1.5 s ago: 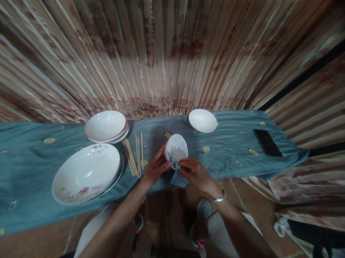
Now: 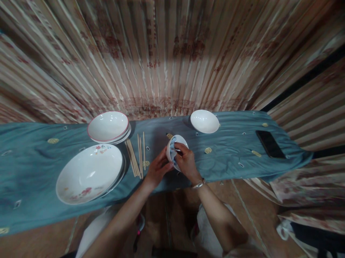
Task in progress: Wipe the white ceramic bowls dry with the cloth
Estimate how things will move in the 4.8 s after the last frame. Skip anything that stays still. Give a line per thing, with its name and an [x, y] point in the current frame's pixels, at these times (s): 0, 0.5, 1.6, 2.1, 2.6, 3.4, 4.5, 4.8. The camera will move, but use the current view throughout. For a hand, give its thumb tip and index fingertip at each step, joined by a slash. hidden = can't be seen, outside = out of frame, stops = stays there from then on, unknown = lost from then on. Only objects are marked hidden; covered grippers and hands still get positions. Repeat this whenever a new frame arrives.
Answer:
small white bowl with red flower pattern: [177, 151] [176, 152] [178, 152] [178, 152] [177, 152] [175, 147] [171, 147] [170, 147]
light blue cloth: [174, 152] [175, 150] [177, 155] [180, 165] [181, 155] [178, 168] [198, 143] [194, 142]
left hand: [173, 163]/[168, 147] [174, 163]/[168, 147] [175, 163]/[169, 147] [175, 163]/[169, 147] [174, 162]/[166, 146] [168, 154]/[156, 144] [171, 153]/[174, 151] [164, 146]/[165, 145]
right hand: [173, 151]/[170, 146] [173, 147]/[170, 144] [178, 161]/[173, 158] [175, 162]/[171, 158] [184, 154]/[182, 152] [181, 167]/[176, 159] [197, 145]/[194, 139] [197, 144]/[194, 137]

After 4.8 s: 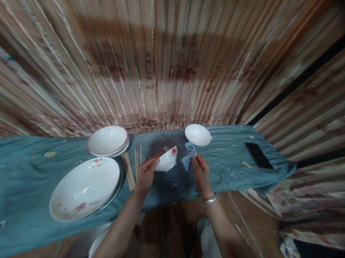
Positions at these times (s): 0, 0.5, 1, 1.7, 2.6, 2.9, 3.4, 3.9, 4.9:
small white bowl with red flower pattern: [167, 159] [165, 162] [165, 162] [165, 161] [166, 163] [162, 166] [162, 166] [163, 164] [164, 162]
light blue cloth: [189, 155] [166, 149] [173, 152] [176, 158] [178, 153] [177, 153] [176, 154] [175, 155] [172, 155]
left hand: [161, 159]/[162, 157] [159, 162]/[160, 165] [157, 162]/[158, 168] [156, 164]/[155, 166] [157, 164]/[158, 156] [156, 162]/[158, 159] [153, 163]/[156, 159] [154, 164]/[156, 162] [159, 165]/[161, 164]
right hand: [191, 156]/[188, 150] [165, 167]/[162, 151] [176, 156]/[174, 144] [181, 152]/[174, 146] [175, 157]/[175, 146] [167, 164]/[166, 149] [172, 161]/[169, 148] [177, 156]/[174, 149] [174, 152]/[168, 145]

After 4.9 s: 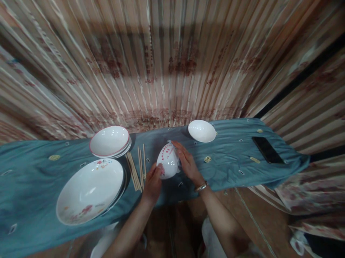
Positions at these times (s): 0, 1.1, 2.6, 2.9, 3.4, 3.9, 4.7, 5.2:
small white bowl with red flower pattern: [168, 161] [163, 160] hidden [172, 163] [171, 160] [164, 161] [161, 160] [168, 158]
light blue cloth: [176, 154] [182, 153] [163, 160] [175, 150] [182, 152] [181, 158] [161, 163] [157, 162]
left hand: [163, 164]/[165, 163] [155, 158]/[158, 154] unknown
right hand: [178, 151]/[171, 143] [184, 158]/[182, 149] [169, 166]/[162, 153] [179, 153]/[173, 142] [182, 151]/[177, 145] [181, 160]/[177, 151] [168, 179]/[160, 167] [164, 177]/[155, 166]

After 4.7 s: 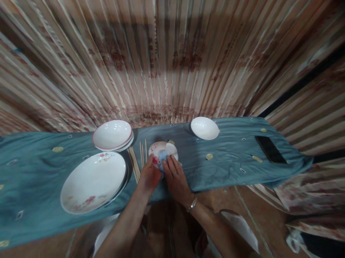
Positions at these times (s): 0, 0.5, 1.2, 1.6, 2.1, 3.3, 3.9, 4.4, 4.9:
small white bowl with red flower pattern: [163, 155] [170, 153] [172, 160] [174, 157] [166, 155] hidden [169, 163] [170, 159] [167, 158]
light blue cloth: [163, 158] [159, 156] [175, 147] [185, 147] [183, 153] [164, 159] [168, 149] [182, 148] [180, 149]
left hand: [153, 154]/[161, 146] [152, 154]/[163, 152] [167, 161]/[170, 163] [166, 163]/[166, 161] [154, 152]/[161, 146] unknown
right hand: [169, 174]/[162, 162] [166, 172]/[157, 161] [178, 152]/[174, 140] [187, 145]/[181, 141] [184, 153]/[182, 145] [162, 172]/[161, 156] [172, 152]/[169, 141] [182, 144]/[176, 142] [180, 148]/[176, 144]

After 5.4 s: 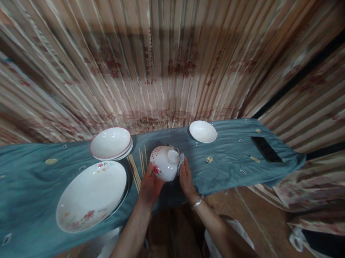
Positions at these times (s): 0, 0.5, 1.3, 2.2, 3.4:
small white bowl with red flower pattern: [164, 163] [164, 161] hidden [175, 166] [170, 161]
light blue cloth: [181, 161] [174, 168] [166, 164] [178, 154] [186, 157]
right hand: [182, 162]/[181, 153] [173, 174]/[181, 158] [170, 175]/[163, 162] [180, 156]/[174, 146] [188, 155]/[182, 149]

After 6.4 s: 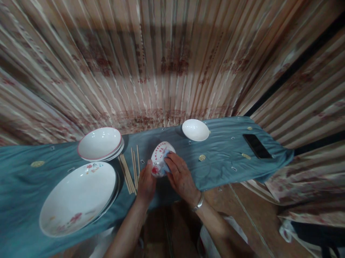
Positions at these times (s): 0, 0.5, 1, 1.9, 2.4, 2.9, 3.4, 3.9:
light blue cloth: [166, 163] [173, 164] [169, 165] [172, 164] [172, 166] [175, 168] [158, 167] [157, 158]
right hand: [169, 171]/[164, 157] [172, 164]/[174, 153] [172, 169]/[167, 156] [171, 166]/[175, 152] [171, 169]/[175, 156] [174, 169]/[174, 157] [163, 174]/[156, 161] [159, 163]/[155, 149]

